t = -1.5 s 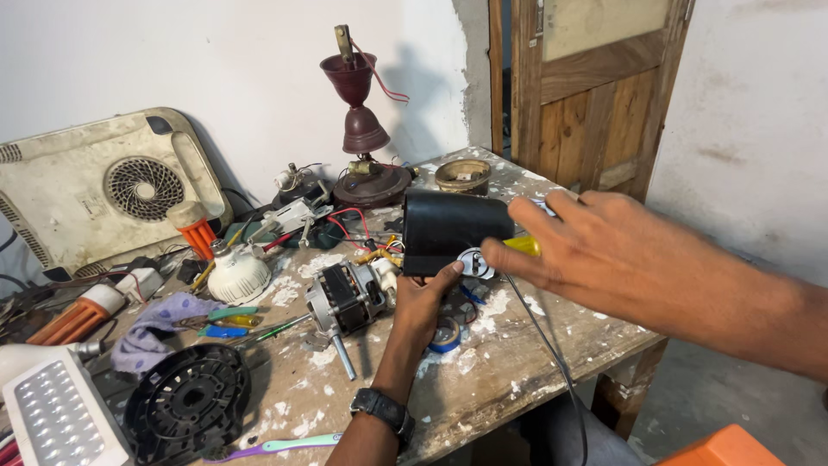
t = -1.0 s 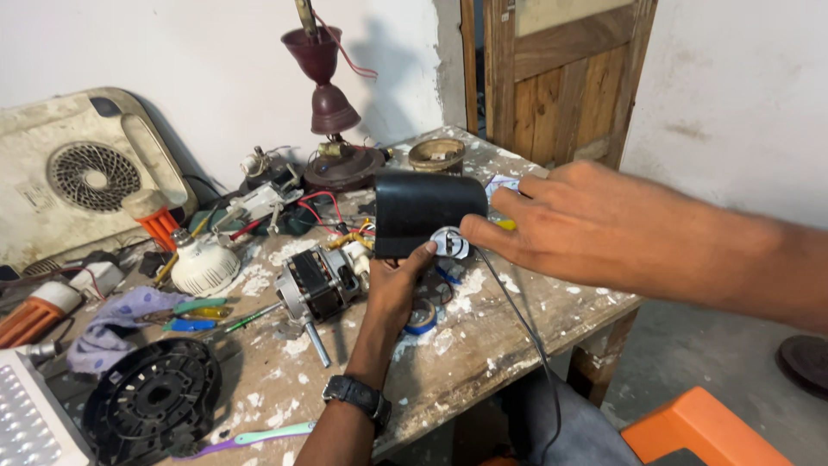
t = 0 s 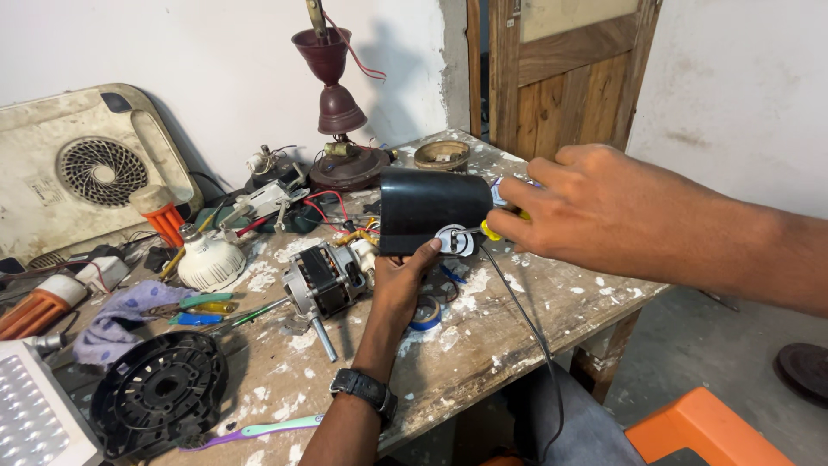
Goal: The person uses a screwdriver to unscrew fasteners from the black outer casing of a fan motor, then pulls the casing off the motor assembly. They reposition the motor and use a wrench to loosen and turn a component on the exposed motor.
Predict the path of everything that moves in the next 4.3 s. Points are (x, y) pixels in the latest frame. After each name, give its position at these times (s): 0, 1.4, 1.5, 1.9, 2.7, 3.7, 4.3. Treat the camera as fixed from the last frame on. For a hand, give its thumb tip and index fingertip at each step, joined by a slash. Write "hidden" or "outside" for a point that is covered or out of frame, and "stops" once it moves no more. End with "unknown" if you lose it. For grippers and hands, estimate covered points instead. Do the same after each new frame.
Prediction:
yellow-handled screwdriver: (493, 228) (490, 226) (495, 229) (499, 221) (499, 218) (484, 210) (499, 208)
right hand: (543, 215)/(506, 202) (537, 223)/(531, 199) (520, 250)/(510, 202) (529, 239)/(545, 198) (553, 197)/(534, 187) (542, 200)/(492, 189) (586, 187)/(507, 168)

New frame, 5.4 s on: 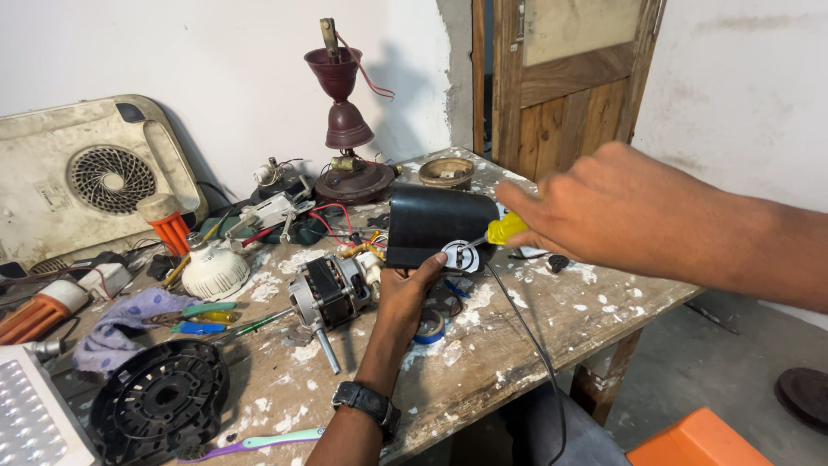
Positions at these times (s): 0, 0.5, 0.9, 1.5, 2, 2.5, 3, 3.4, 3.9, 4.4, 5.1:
yellow-handled screwdriver: (503, 230) (481, 244) (496, 242) (479, 218) (478, 225) (482, 234) (475, 231) (473, 232) (465, 236) (471, 233) (483, 223)
left hand: (443, 255)/(439, 250) (443, 258)/(438, 255) (441, 257)/(434, 250) (442, 257)/(436, 248) (441, 257)/(435, 250) (440, 254)/(433, 259) (440, 252)/(431, 259) (438, 256)/(431, 256) (440, 253)/(430, 265) (438, 256)/(435, 254) (438, 252)/(434, 258)
right hand: (546, 244)/(526, 185) (533, 232)/(519, 222) (529, 261)/(519, 210) (518, 224)/(474, 205) (517, 242)/(538, 230) (530, 233)/(509, 220) (524, 232)/(540, 217) (500, 229)/(483, 219) (502, 227)/(507, 202) (516, 216)/(478, 206) (514, 236)/(495, 227)

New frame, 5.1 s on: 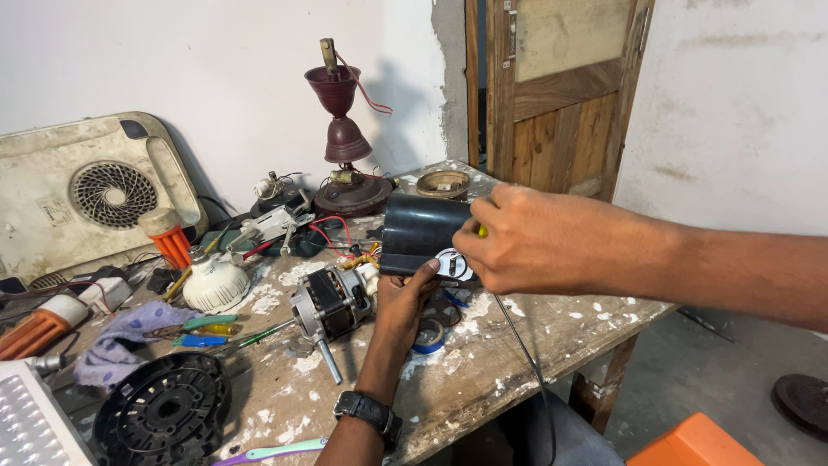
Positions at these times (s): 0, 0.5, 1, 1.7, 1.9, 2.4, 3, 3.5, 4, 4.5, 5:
black fan motor casing: (432, 237) (433, 235) (433, 236) (425, 237) (419, 238) (413, 239) (430, 236) stops
right hand: (510, 246)/(491, 238) (521, 250)/(500, 240) (525, 248)/(510, 238) (479, 268)/(478, 250) (464, 261)/(472, 251) (457, 245)/(464, 241) (484, 246)/(477, 237) (476, 257)/(474, 247) (493, 241)/(478, 232) (490, 230)/(479, 219) (479, 241)/(507, 223)

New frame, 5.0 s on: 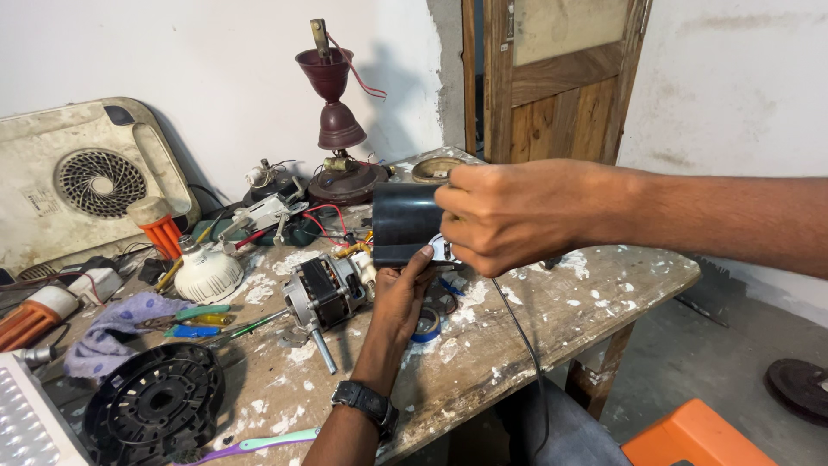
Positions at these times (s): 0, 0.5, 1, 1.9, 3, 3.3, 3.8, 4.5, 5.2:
yellow-handled screwdriver: hidden hidden (462, 235) (534, 244) (522, 266) (510, 245) (474, 254) (475, 274) (480, 265)
left hand: (429, 249)/(428, 248) (432, 253)/(436, 252) (433, 254)/(435, 255) (431, 250)/(422, 264) (435, 263)/(429, 265) (440, 264)/(432, 255) (442, 266)/(438, 256) stops
right hand: (476, 228)/(505, 210) (475, 224)/(486, 211) (486, 206)/(481, 204) (526, 276)/(528, 264) (516, 279)/(507, 267) (484, 265)/(483, 263) (477, 263)/(453, 246) (475, 265)/(452, 254) (477, 261)/(449, 251)

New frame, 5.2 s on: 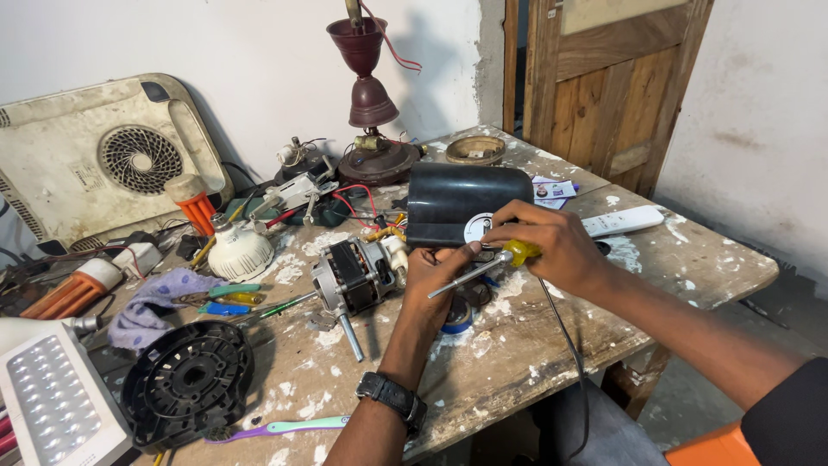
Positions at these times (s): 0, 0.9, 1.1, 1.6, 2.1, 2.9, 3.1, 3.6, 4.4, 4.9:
yellow-handled screwdriver: (516, 252) (513, 276) (507, 267) (511, 253) (503, 232) (478, 226) (479, 225) (479, 237) (498, 270) (486, 251)
right hand: (513, 248)/(484, 237) (509, 247)/(491, 241) (508, 238)/(488, 238) (512, 240)/(482, 234) (533, 226)/(478, 232) (514, 221)/(478, 219) (514, 223)/(473, 220) (518, 227)/(473, 220) (494, 241)/(485, 235) (511, 236)/(470, 233)

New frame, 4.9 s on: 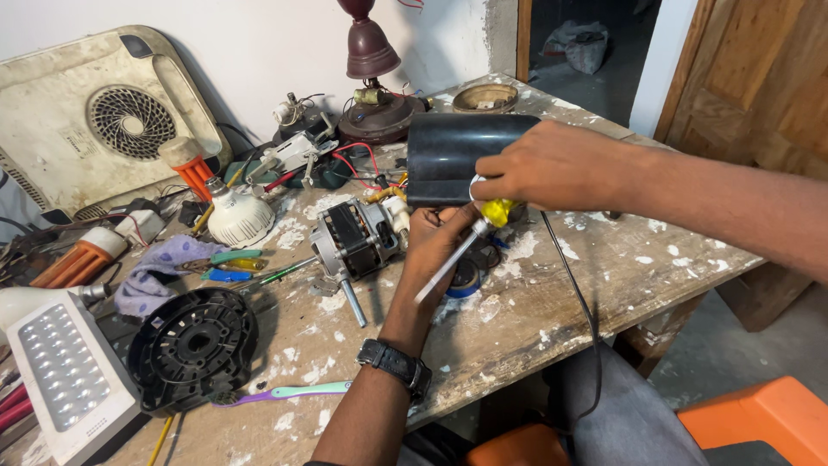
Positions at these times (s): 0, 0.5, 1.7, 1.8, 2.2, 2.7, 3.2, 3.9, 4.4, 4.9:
yellow-handled screwdriver: (495, 211) (485, 177) (514, 82) (511, 75) (537, 90) (553, 110) (539, 120) (473, 125) (498, 114) (510, 125)
black fan motor casing: (470, 159) (467, 160) (473, 172) (472, 170) (474, 169) (475, 169) (475, 170) stops
left hand: (476, 205)/(476, 195) (485, 202)/(466, 219) (475, 204)/(473, 197) (477, 202)/(470, 196) (475, 203)/(475, 200) (477, 205)/(477, 197) (478, 205)/(477, 199) (474, 216)/(470, 199) stops
right hand: (523, 194)/(479, 192) (506, 198)/(487, 178) (546, 122)/(530, 81) (547, 111)/(527, 69) (590, 43)/(580, 26) (567, 72)/(573, 45) (546, 88)/(555, 58) (447, 104)/(431, 27) (489, 95)/(479, 13) (486, 115)/(500, 32)

